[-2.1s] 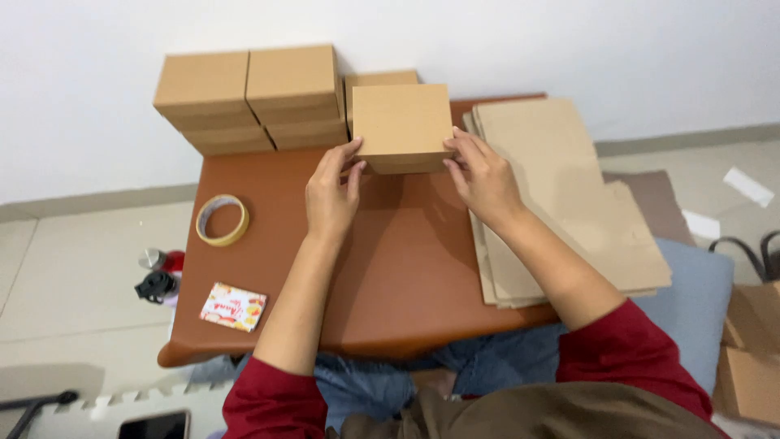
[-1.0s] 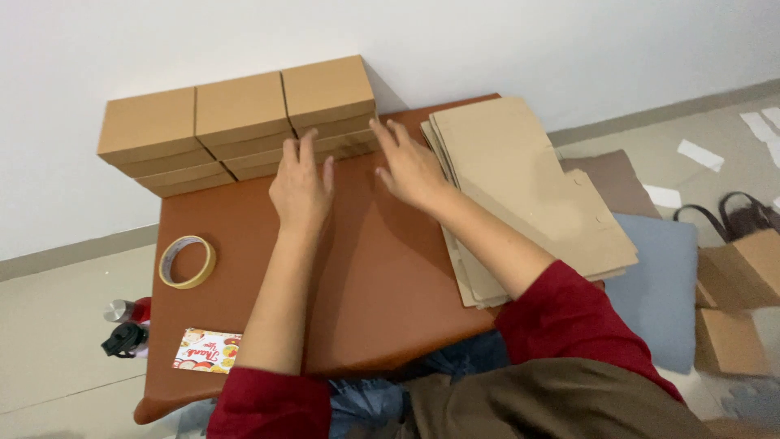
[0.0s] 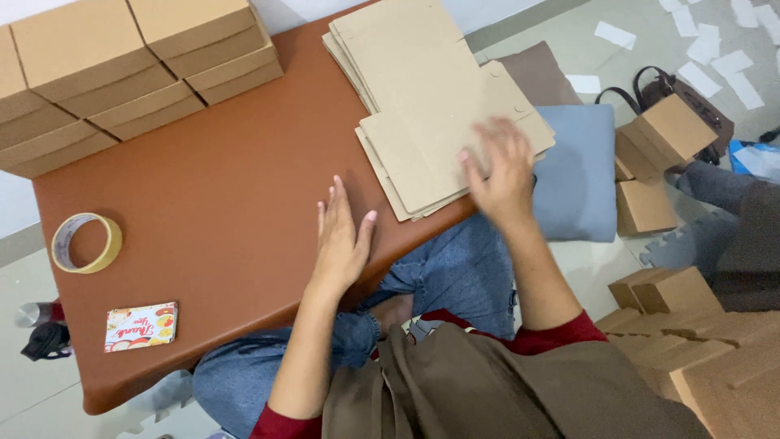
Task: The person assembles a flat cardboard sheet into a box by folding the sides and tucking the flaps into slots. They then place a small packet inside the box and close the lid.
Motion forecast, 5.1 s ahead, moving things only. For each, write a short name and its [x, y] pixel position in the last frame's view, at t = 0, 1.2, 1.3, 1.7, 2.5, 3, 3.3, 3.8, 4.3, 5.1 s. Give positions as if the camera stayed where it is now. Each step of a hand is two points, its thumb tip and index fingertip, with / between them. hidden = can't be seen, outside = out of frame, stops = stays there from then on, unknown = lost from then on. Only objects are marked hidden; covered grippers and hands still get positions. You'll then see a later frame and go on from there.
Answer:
die-cut cardboard box sheet: [433, 104] [442, 112] [442, 113] [434, 114] [432, 108] [434, 100] [437, 97] [417, 58] [390, 146] [273, 228]
left hand: [373, 215]/[339, 180] [418, 168]/[366, 144] [416, 169]/[367, 147] [396, 122]/[358, 112] [377, 142]/[373, 118] [380, 136]/[377, 121] [383, 123]/[380, 95] [401, 182]/[397, 150] [326, 178]/[351, 169] [240, 318]/[201, 286]
right hand: [463, 152]/[474, 127] [511, 117]/[521, 109] [504, 118]/[517, 108] [467, 86]/[480, 79] [440, 137]/[451, 97] [400, 198]/[413, 178] [416, 174]/[421, 167] [461, 128]/[463, 144] [379, 210]/[392, 212] [342, 300]/[309, 299]

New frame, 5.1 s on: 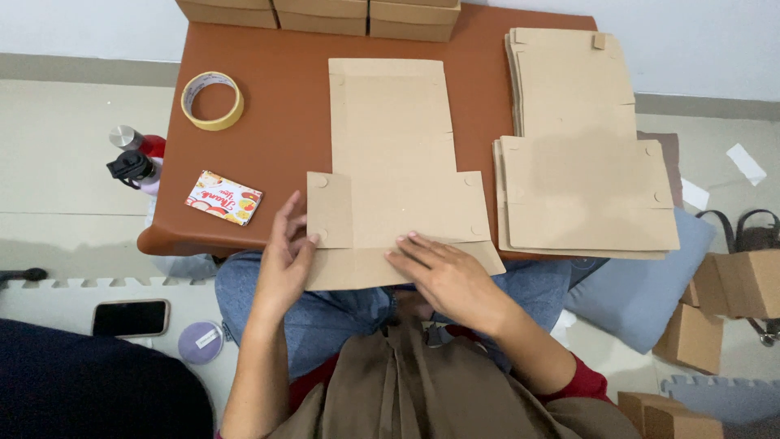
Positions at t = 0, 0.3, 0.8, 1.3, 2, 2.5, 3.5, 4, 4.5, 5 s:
die-cut cardboard box sheet: [395, 177] [387, 159] [400, 132] [402, 125] [406, 122] [413, 122] [372, 177] [374, 180] stops
left hand: [315, 240]/[297, 192] [280, 221]/[294, 202] [365, 229]/[368, 194] [322, 183]/[328, 165] [359, 196]/[346, 160] [332, 209]/[326, 181] [366, 233]/[339, 188] [352, 197]/[316, 157] [397, 198]/[381, 157] [392, 199]/[377, 158]
right hand: [417, 273]/[387, 257] [431, 245]/[419, 238] [416, 208]/[404, 177] [368, 236]/[360, 196] [423, 228]/[422, 188] [416, 224]/[421, 191] [398, 190]/[390, 155] [398, 218]/[425, 166] [409, 214]/[421, 167] [376, 144]/[364, 113]

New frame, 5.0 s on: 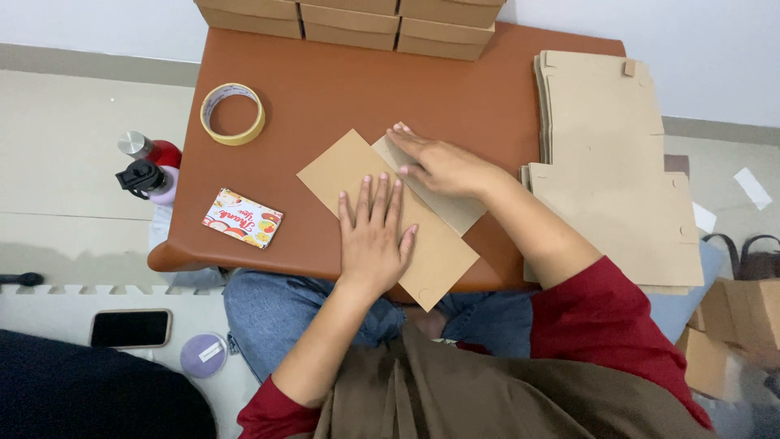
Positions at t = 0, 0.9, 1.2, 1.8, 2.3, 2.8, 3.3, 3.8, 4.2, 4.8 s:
die-cut cardboard box sheet: [396, 210] [401, 208] [404, 207] [436, 183] [416, 193] [403, 194] [408, 200] [408, 196] [414, 148] [418, 139]
left hand: [416, 226]/[401, 183] [445, 240]/[436, 206] [456, 245]/[440, 208] [410, 256]/[409, 247] [413, 235]/[410, 190] [413, 229]/[412, 194] [414, 231]/[412, 193] [390, 221]/[388, 173] [380, 211]/[392, 178] [394, 238]/[408, 229]
right hand: [402, 170]/[390, 137] [459, 189]/[460, 178] [459, 192]/[463, 177] [513, 155]/[514, 148] [413, 236]/[410, 215] [453, 207]/[450, 180] [419, 162]/[422, 131] [488, 223]/[476, 199] [480, 115]/[479, 100] [475, 117]/[483, 100]

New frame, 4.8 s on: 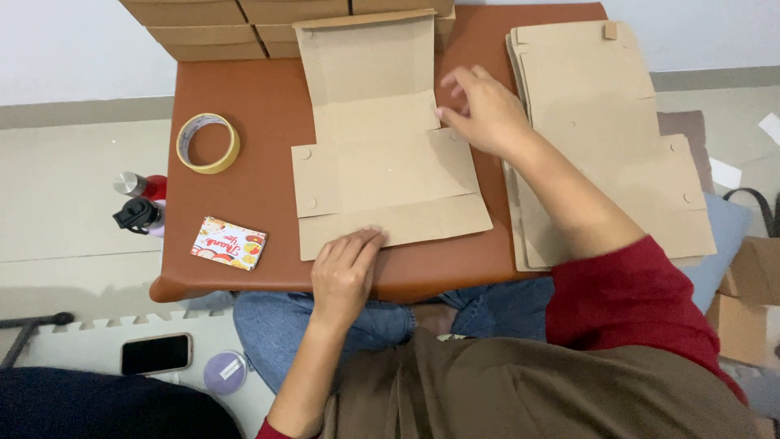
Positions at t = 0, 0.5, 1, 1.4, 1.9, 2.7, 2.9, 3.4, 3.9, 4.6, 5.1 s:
left hand: [371, 245]/[383, 234] [417, 237]/[420, 208] [414, 230]/[416, 181] [397, 227]/[408, 187] [348, 252]/[284, 223] [361, 225]/[288, 196] [361, 222]/[293, 188] [382, 226]/[364, 185] [366, 155]/[363, 127] [362, 155]/[349, 115] [366, 144]/[340, 114]
right hand: [440, 111]/[446, 92] [471, 224]/[478, 208] [443, 248]/[450, 214] [427, 235]/[419, 201] [418, 231]/[413, 200] [433, 227]/[457, 186] [431, 228]/[462, 180] [429, 234]/[412, 197] [432, 170]/[412, 154] [416, 164]/[401, 135] [411, 128]/[404, 117]

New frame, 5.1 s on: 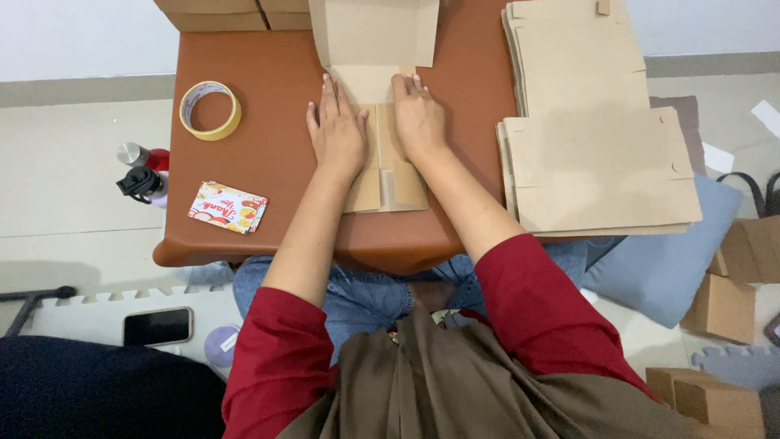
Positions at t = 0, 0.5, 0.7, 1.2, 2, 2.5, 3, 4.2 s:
die-cut cardboard box sheet: [378, 100] [375, 125] [371, 128] [371, 125] [375, 130] [377, 126] [375, 156] [379, 156]
left hand: [363, 111]/[337, 81] [362, 149]/[328, 120] [358, 147]/[319, 117] [374, 148]/[349, 105] [337, 112]/[309, 76] [355, 107]/[331, 65] [351, 119]/[336, 94] [345, 89]/[322, 55]
right hand: [407, 98]/[400, 87] [396, 126]/[393, 125] [382, 119]/[340, 92] [375, 111]/[328, 78] [397, 94]/[407, 63] [395, 93]/[390, 59] [407, 100]/[404, 62] [371, 91]/[388, 42]

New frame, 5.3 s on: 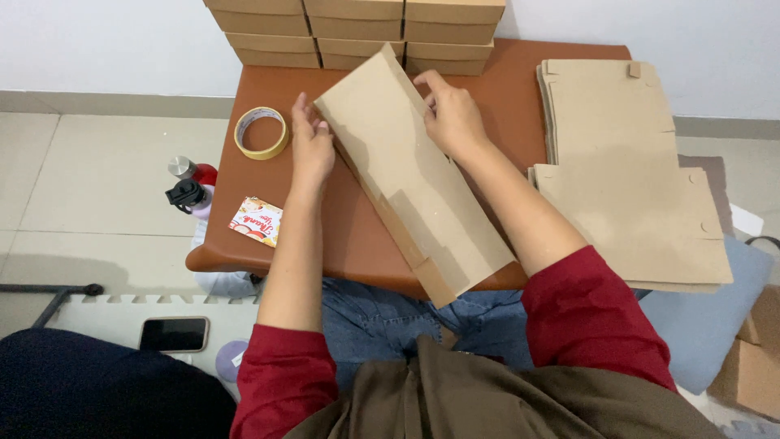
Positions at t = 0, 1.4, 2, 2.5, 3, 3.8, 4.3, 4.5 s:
die-cut cardboard box sheet: [408, 177] [375, 175] [362, 175] [361, 174] [360, 174] [363, 178] [440, 170] [450, 171]
left hand: [320, 125]/[302, 95] [419, 248]/[426, 246] [432, 248]/[432, 256] [433, 242]/[431, 251] [434, 244]/[431, 253] [430, 244]/[444, 247] [377, 245]/[394, 243] [454, 280]/[452, 252]
right hand: [435, 111]/[416, 87] [477, 236]/[479, 233] [445, 232]/[446, 235] [444, 235]/[449, 236] [443, 228]/[452, 241] [456, 180]/[437, 175] [528, 206]/[498, 217] [500, 231]/[473, 235]

